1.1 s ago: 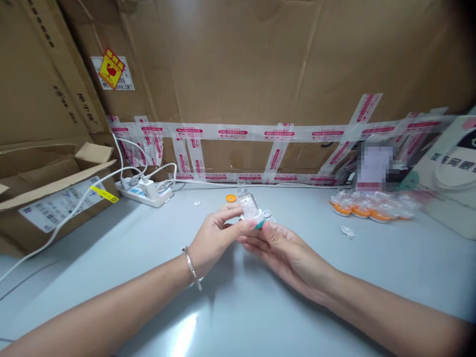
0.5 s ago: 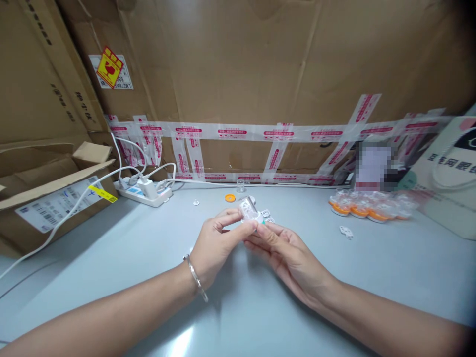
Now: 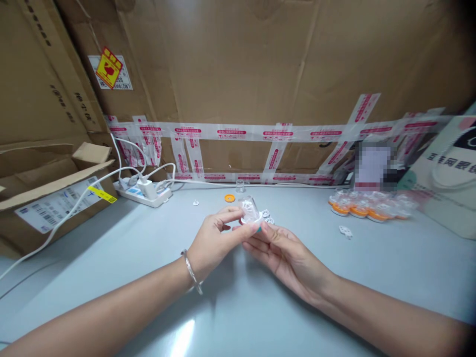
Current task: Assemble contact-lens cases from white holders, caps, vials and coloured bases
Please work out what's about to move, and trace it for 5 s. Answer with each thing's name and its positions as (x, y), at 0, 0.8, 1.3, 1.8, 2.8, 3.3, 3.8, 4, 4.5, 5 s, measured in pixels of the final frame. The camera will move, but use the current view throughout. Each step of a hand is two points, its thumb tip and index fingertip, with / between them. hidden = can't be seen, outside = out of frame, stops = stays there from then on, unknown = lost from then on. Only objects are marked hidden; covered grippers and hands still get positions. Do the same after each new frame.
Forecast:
assembled lens case with teal base: (251, 213) (254, 221) (288, 209) (376, 225) (357, 215) (356, 213) stops
left hand: (257, 225)/(260, 226) (251, 236)/(258, 206) (251, 235)/(255, 203) (234, 212)/(238, 198) (160, 191)/(163, 191) (168, 210)/(168, 213) (179, 199)/(183, 201) (165, 195)/(168, 200) (133, 207)/(138, 211) (120, 217)/(121, 223)
right hand: (262, 224)/(250, 226) (261, 217)/(254, 223) (297, 203)/(291, 205) (383, 222)/(376, 218) (363, 213)/(368, 211) unknown

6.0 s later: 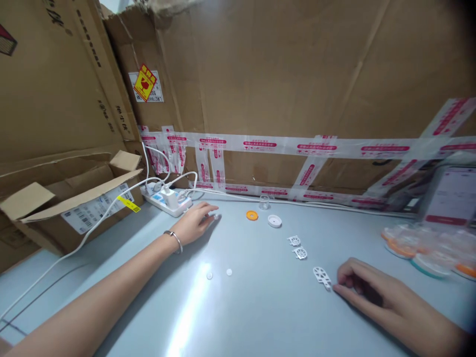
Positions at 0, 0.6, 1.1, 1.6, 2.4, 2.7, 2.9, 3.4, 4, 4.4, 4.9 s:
orange round base: (252, 215) (252, 215) (252, 215) (252, 215) (252, 215) (252, 215) (252, 215) (252, 216) (286, 268) (288, 288) (293, 295)
left hand: (215, 217)/(220, 211) (216, 220)/(218, 224) (276, 275)/(285, 284) (278, 263)/(284, 260) (234, 271)/(235, 267) (237, 271)/(236, 270) (235, 265)/(238, 267) (251, 223)/(253, 214) (290, 276)/(293, 258) (295, 301)/(297, 285) (285, 289)/(288, 257)
right hand: (336, 289)/(341, 292) (338, 288)/(340, 289) (337, 288)/(338, 283) (338, 293)/(337, 286) (333, 290)/(317, 273) (333, 293)/(319, 282) (337, 295)/(321, 286) (337, 290)/(336, 291) (338, 291)/(327, 282) stops

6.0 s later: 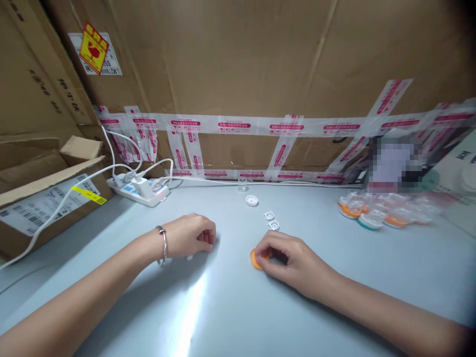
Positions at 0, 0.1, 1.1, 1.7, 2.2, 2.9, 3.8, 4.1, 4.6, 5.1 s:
white plastic gear: (189, 257) (189, 257) hidden hidden hidden hidden hidden (256, 246) (268, 238) (263, 255)
left hand: (211, 249)/(211, 247) (211, 248)/(211, 247) (206, 246)/(215, 249) (251, 256)/(255, 261) (251, 260)/(259, 265) (241, 242)/(254, 245) (187, 248)/(195, 255) (250, 245)/(257, 247) (251, 260)/(261, 263) (251, 264)/(258, 266)
right hand: (262, 260)/(259, 263) (264, 258)/(260, 259) (264, 260)/(259, 261) (261, 265)/(255, 258) (259, 266)/(256, 257) (260, 268)/(255, 257) (259, 269)/(258, 253) (266, 256)/(259, 248) (276, 242)/(264, 239) (273, 257)/(264, 260)

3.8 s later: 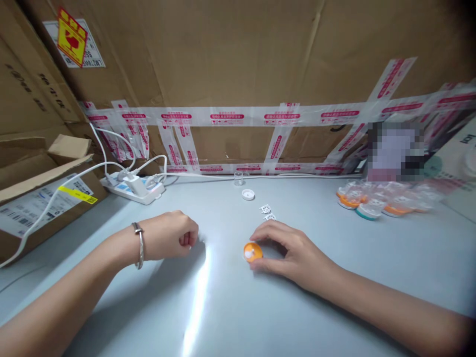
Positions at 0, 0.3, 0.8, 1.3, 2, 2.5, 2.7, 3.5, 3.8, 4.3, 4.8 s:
white round cap: (248, 194) (248, 194) (248, 194) (248, 194) (248, 194) (248, 194) (248, 194) (248, 194) (248, 195) (255, 191) (261, 228)
white plastic gear: hidden (249, 240) (262, 232) (258, 249) (257, 252) stops
left hand: (180, 245)/(188, 251) (242, 239)/(249, 241) (244, 255)/(254, 257) (245, 259)/(252, 260) (242, 256)/(256, 257) (244, 257)/(254, 258) (249, 259)/(253, 259) (253, 273)/(252, 244) (256, 273)/(250, 239) (246, 247)/(244, 224) (256, 280)/(249, 247)
right hand: (253, 264)/(252, 247) (259, 251)/(252, 242) (270, 235)/(258, 233) (267, 251)/(258, 255) (271, 255)/(258, 256) (269, 257)/(259, 259) (267, 262)/(259, 261) (272, 210)/(270, 208) (251, 202)/(247, 189) (261, 182)/(250, 191) (268, 222)/(260, 227)

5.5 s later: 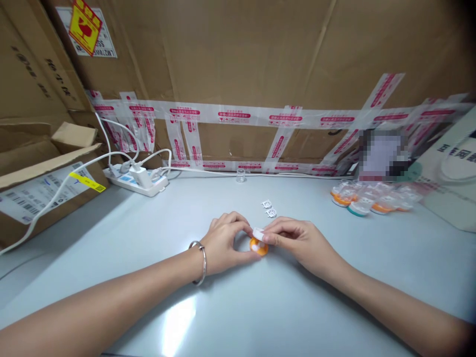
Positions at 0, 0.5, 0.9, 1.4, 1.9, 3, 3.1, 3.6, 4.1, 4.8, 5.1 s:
white perforated lens holder stem: (284, 228) (284, 228) (284, 228) (284, 228) (284, 228) (284, 228) (283, 227) (277, 214) (247, 208) (249, 215) (266, 239)
left hand: (262, 256)/(256, 239) (262, 257)/(257, 238) (260, 256)/(258, 239) (257, 256)/(256, 238) (263, 255)/(261, 239) (258, 252)/(260, 231) (257, 252)/(260, 229) (259, 233)/(258, 215) (252, 215)/(247, 210) (253, 222)/(251, 214) (263, 246)/(274, 234)
right hand: (262, 237)/(261, 241) (261, 251)/(255, 238) (261, 253)/(249, 237) (260, 255)/(250, 239) (261, 251)/(263, 229) (289, 219)/(289, 215) (284, 226)/(282, 218) (280, 214)/(277, 213) (260, 207)/(258, 212) (272, 209)/(275, 210) (271, 211)/(272, 214)

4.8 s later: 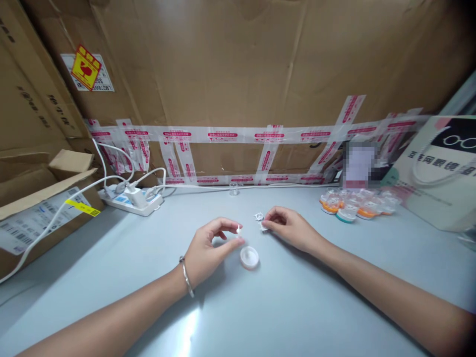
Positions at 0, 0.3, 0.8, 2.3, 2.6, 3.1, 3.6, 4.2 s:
white perforated lens holder stem: (239, 231) (254, 255) (251, 248) (247, 243) stops
white lens basket flap: (263, 225) (260, 236) (256, 229) (252, 239) stops
left hand: (242, 238)/(241, 230) (251, 262)/(260, 250) (251, 256)/(259, 241) (247, 248)/(249, 243) (248, 247)/(249, 248) (247, 248)/(246, 247) (247, 249)/(251, 249) (247, 248)/(249, 240)
right hand: (261, 223)/(265, 224) (257, 227)/(259, 229) (257, 234)/(254, 225) (253, 246)/(243, 233) (249, 242)/(245, 239) (251, 245)/(247, 240) (250, 246)/(247, 242) (254, 245)/(244, 231)

